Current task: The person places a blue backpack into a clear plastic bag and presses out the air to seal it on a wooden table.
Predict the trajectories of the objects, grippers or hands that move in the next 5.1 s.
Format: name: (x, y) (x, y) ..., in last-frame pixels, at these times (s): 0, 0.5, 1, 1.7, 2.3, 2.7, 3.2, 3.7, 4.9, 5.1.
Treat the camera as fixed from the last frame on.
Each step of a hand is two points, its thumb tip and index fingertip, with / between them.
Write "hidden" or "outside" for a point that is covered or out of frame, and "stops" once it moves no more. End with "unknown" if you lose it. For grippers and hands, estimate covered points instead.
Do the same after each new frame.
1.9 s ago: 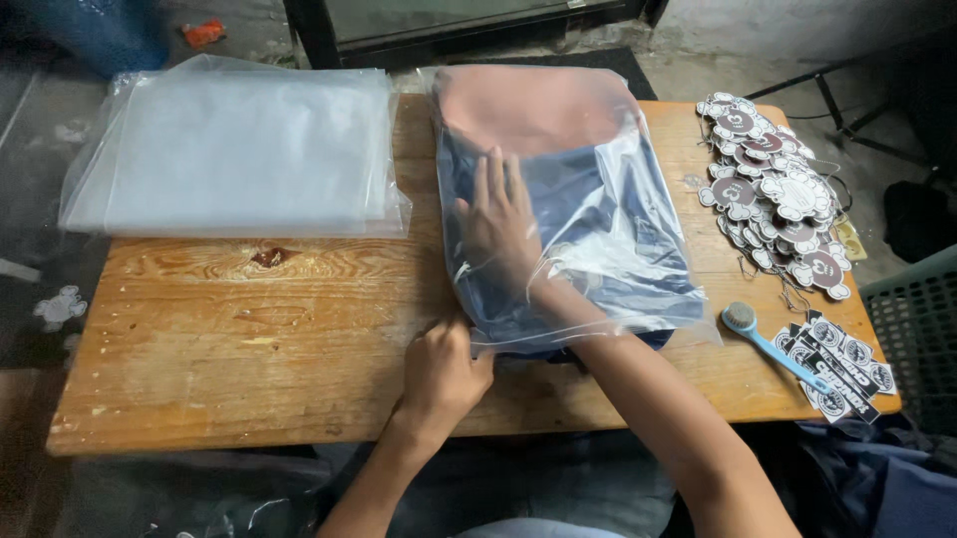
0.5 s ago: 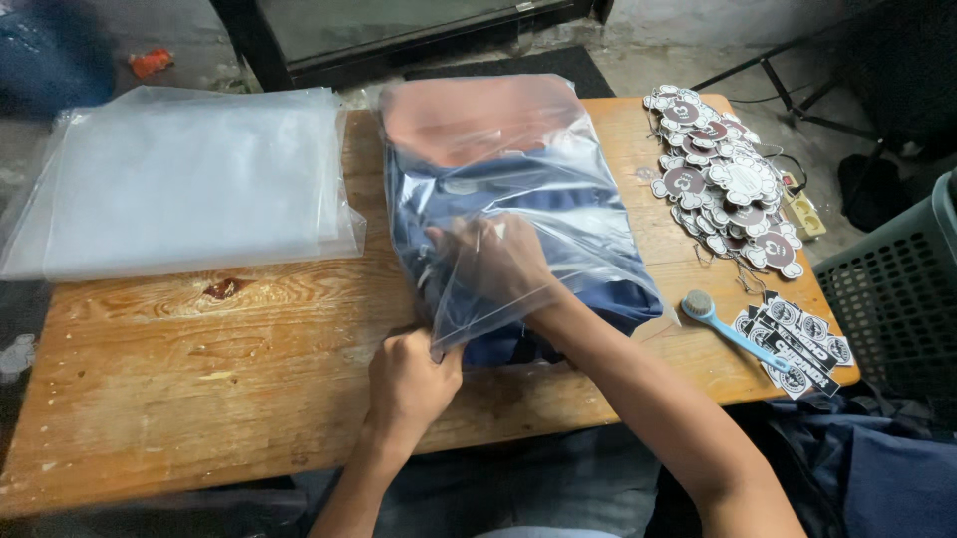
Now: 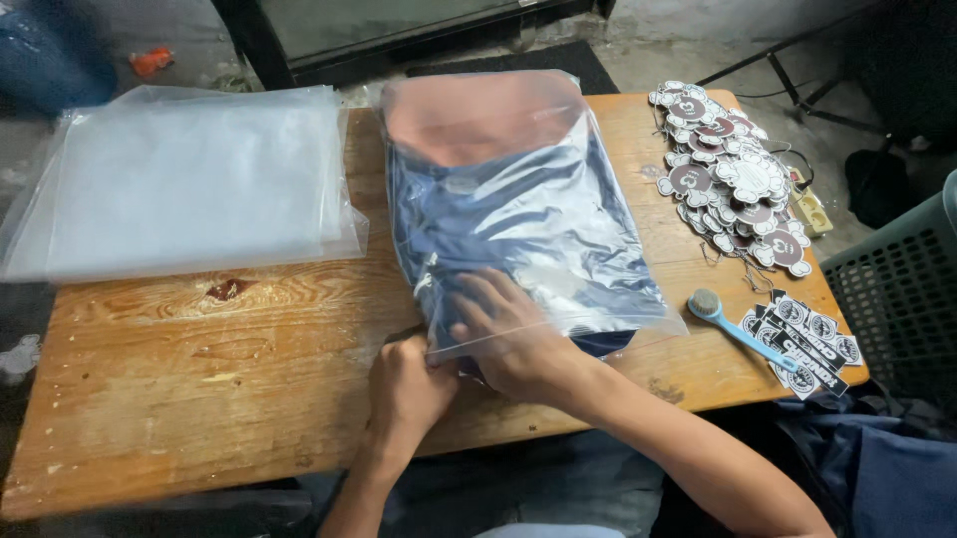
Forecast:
blue backpack with orange base: (508, 217) (514, 217) (511, 215) (507, 212) (506, 208) (509, 216) (503, 211) (502, 209) (503, 209) (489, 202)
clear plastic zip bag: (511, 218) (516, 222) (512, 219) (508, 217) (503, 208) (506, 212) (499, 201) (501, 208) (501, 209) (490, 203)
bear-shaped hang tag: hidden (566, 285) (550, 277) (527, 264) (532, 242) (516, 281) (505, 284) (508, 283) (502, 274) (501, 279)
left hand: (447, 355)/(435, 366) (453, 347)/(439, 364) (446, 346)/(436, 363) (433, 341)/(423, 354) (433, 338)/(415, 356) (437, 350)/(424, 311) (425, 343)/(407, 331) (411, 334)/(409, 341) (426, 311)/(402, 338) (423, 327)/(400, 347)
right hand: (446, 334)/(440, 312) (552, 350)/(558, 347) (545, 267)/(539, 240) (608, 347)/(645, 332) (618, 292)/(643, 291) (648, 325)/(630, 290) (626, 290)/(623, 286) (635, 299)/(644, 289) (473, 372)/(458, 315) (467, 357)/(467, 304)

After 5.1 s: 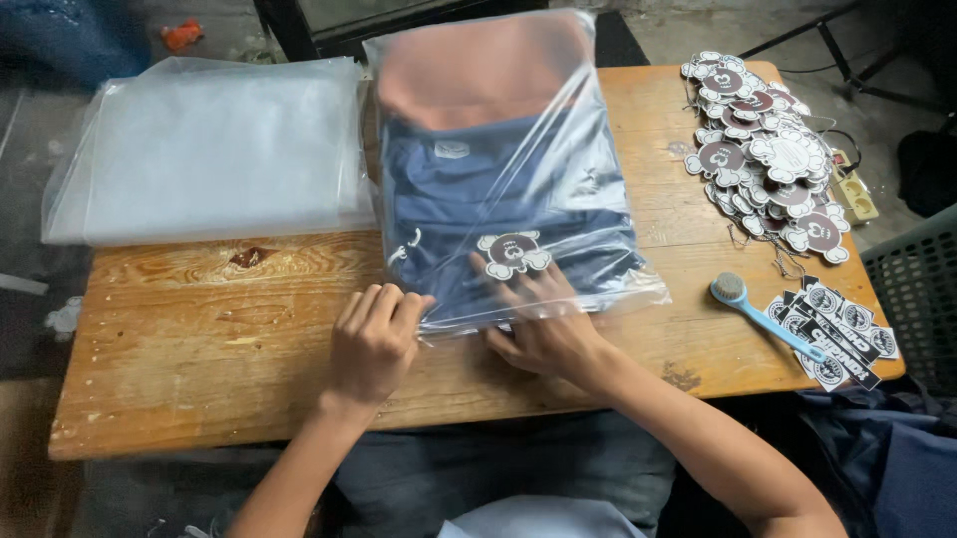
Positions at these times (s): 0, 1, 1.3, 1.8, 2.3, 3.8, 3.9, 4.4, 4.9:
blue backpack with orange base: (501, 172) (486, 172) (484, 171) (485, 170) (554, 157) (554, 157) (554, 157) (484, 166) (491, 164)
clear plastic zip bag: (504, 175) (491, 175) (490, 175) (491, 174) (543, 178) (547, 157) (543, 159) (488, 160) (492, 158)
bear-shaped hang tag: (513, 253) (495, 254) (473, 247) (510, 216) (569, 239) (569, 239) (569, 239) hidden hidden
small square logo sticker: hidden hidden hidden hidden hidden (715, 282) (621, 312) hidden hidden
left hand: (433, 298)/(410, 318) (430, 305)/(424, 312) (429, 305)/(425, 311) (428, 305)/(422, 313) (627, 350)/(607, 334) (512, 319)/(524, 253) (497, 283)/(497, 271) (475, 256)/(476, 262) (477, 259)/(479, 265)
right hand: (477, 330)/(479, 277) (525, 309)/(521, 274) (500, 324)/(477, 267) (466, 324)/(478, 244) (779, 332)/(782, 334) (725, 319)/(720, 286) (636, 362)/(622, 324) (486, 237)/(470, 181) (482, 243)/(481, 173)

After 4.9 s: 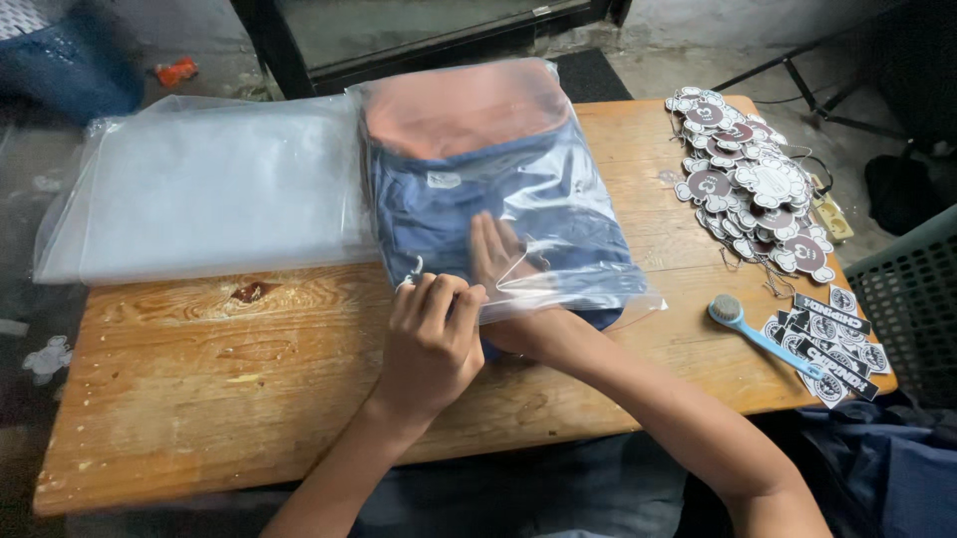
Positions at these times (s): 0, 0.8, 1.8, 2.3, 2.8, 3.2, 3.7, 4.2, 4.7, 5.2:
blue backpack with orange base: (487, 197) (489, 199) (496, 203) (492, 204) (487, 204) (488, 195) (489, 192) (508, 183) (496, 166) (496, 165)
clear plastic zip bag: (492, 194) (493, 199) (498, 197) (495, 200) (492, 196) (492, 193) (493, 191) (511, 179) (500, 173) (498, 171)
bear-shaped hang tag: hidden hidden (507, 298) (526, 260) (513, 249) (520, 244) (509, 222) (526, 221) (518, 203) (525, 217)
left hand: (478, 293)/(481, 299) (438, 361)/(447, 313) (487, 309)/(447, 313) (493, 329)/(456, 302) (478, 313)/(470, 311) (491, 289)/(466, 317) (456, 334)/(457, 312) (440, 261)/(450, 282) (477, 307)/(485, 275) (455, 276)/(462, 291)
right hand: (480, 274)/(478, 207) (446, 359)/(431, 306) (520, 364)/(502, 339) (496, 360)/(504, 288) (494, 351)/(497, 272) (507, 361)/(520, 296) (496, 352)/(512, 275) (501, 327)/(525, 264) (507, 322)/(517, 246) (538, 299)/(528, 245)

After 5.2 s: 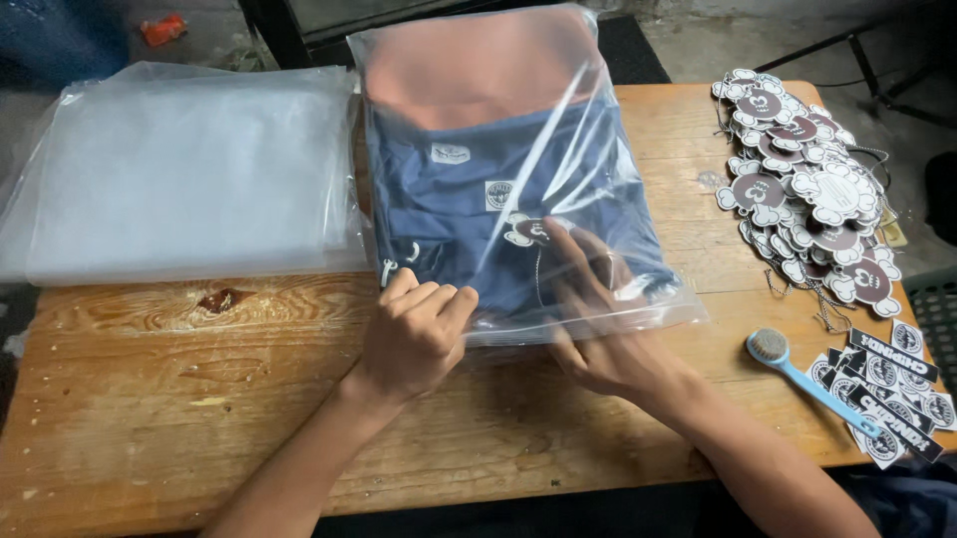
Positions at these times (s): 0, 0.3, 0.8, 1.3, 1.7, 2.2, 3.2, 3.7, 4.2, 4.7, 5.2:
blue backpack with orange base: (504, 167) (497, 169) (492, 167) (490, 167) (489, 166) (496, 168) (506, 166) (494, 161) (501, 156) (542, 151) (530, 144)
clear plastic zip bag: (507, 175) (500, 177) (497, 175) (494, 174) (493, 174) (497, 170) (508, 172) (496, 165) (501, 166) (541, 163) (529, 156)
bear-shaped hang tag: (537, 230) (540, 202) (529, 220) (512, 219) (511, 222) (515, 206) (516, 203) (513, 203) (511, 201) (539, 185) (529, 179)
left hand: (449, 301)/(458, 319) (455, 304)/(463, 317) (459, 298)/(459, 321) (461, 302)/(461, 318) (432, 310)/(449, 313) (470, 306)/(446, 320) (464, 294)/(451, 311) (474, 296)/(452, 311) (444, 283)/(441, 307) (465, 282)/(465, 295) (458, 293)/(473, 286)
right hand: (548, 329)/(539, 262) (535, 317)/(528, 237) (511, 340)/(528, 271) (537, 330)/(535, 242) (600, 371)/(607, 371) (643, 281)/(649, 258) (645, 244)/(667, 270) (652, 269)/(631, 249) (634, 309)/(630, 280) (652, 295)/(654, 291) (615, 313)/(637, 281)

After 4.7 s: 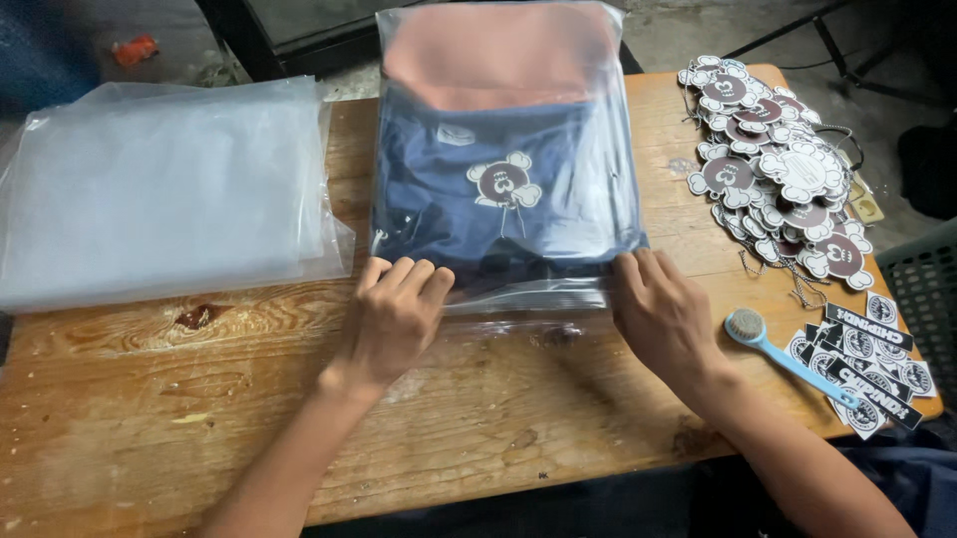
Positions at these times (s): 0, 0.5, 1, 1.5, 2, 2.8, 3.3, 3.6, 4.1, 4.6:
blue backpack with orange base: (505, 146) (494, 141) (493, 141) (489, 142) (485, 139) (489, 139) (488, 138) (493, 139) stops
clear plastic zip bag: (505, 158) (494, 153) (494, 158) (490, 159) (485, 148) (489, 157) (488, 159) (495, 162) (495, 161) (499, 155)
bear-shaped hang tag: (504, 181) (496, 176) (493, 180) (491, 174) (490, 169) (489, 170) (490, 167) (493, 167) stops
left hand: (437, 281)/(438, 294) (433, 293)/(447, 285) (441, 297)/(445, 301) (437, 301)/(446, 289) (455, 273)/(438, 287) (468, 285)/(466, 287) (449, 295)/(464, 290) (446, 299)/(464, 296) (436, 303)/(449, 307) (443, 298)/(447, 309)
right hand: (626, 283)/(626, 279) (592, 304)/(610, 270) (600, 313)/(609, 296) (599, 277)/(589, 245) (595, 230)/(604, 254) (598, 277)/(575, 266) (606, 288)/(597, 285) (661, 310)/(666, 275) (671, 308)/(663, 271) (670, 282)/(669, 286)

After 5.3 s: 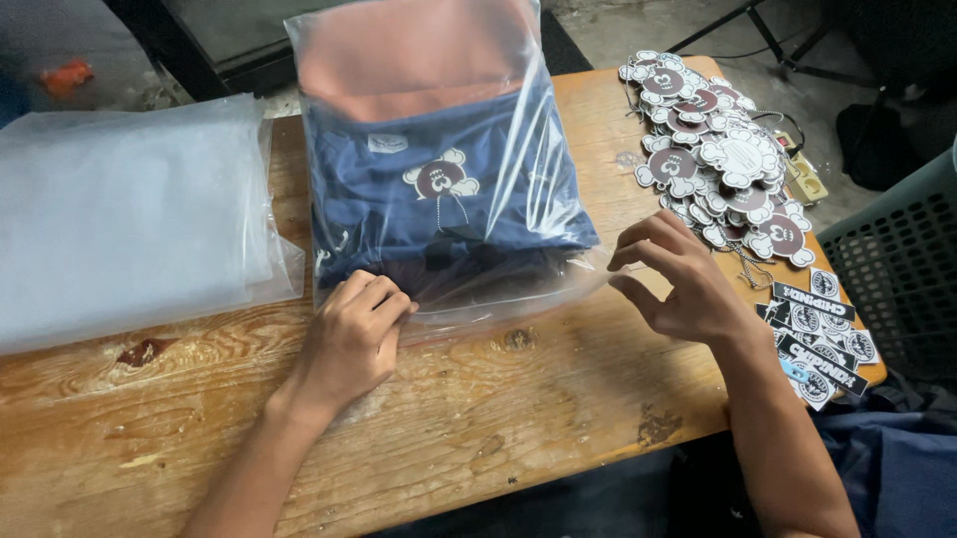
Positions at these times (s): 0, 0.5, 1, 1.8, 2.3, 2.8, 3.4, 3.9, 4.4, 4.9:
right hand: (606, 273)/(611, 269) (609, 269)/(609, 281) (591, 279)/(593, 291) (585, 283)/(590, 303) (578, 286)/(582, 299) (582, 281)/(581, 297) (572, 290)/(572, 299) (572, 286)/(564, 299) (566, 291)/(560, 298) (570, 294)/(557, 299)

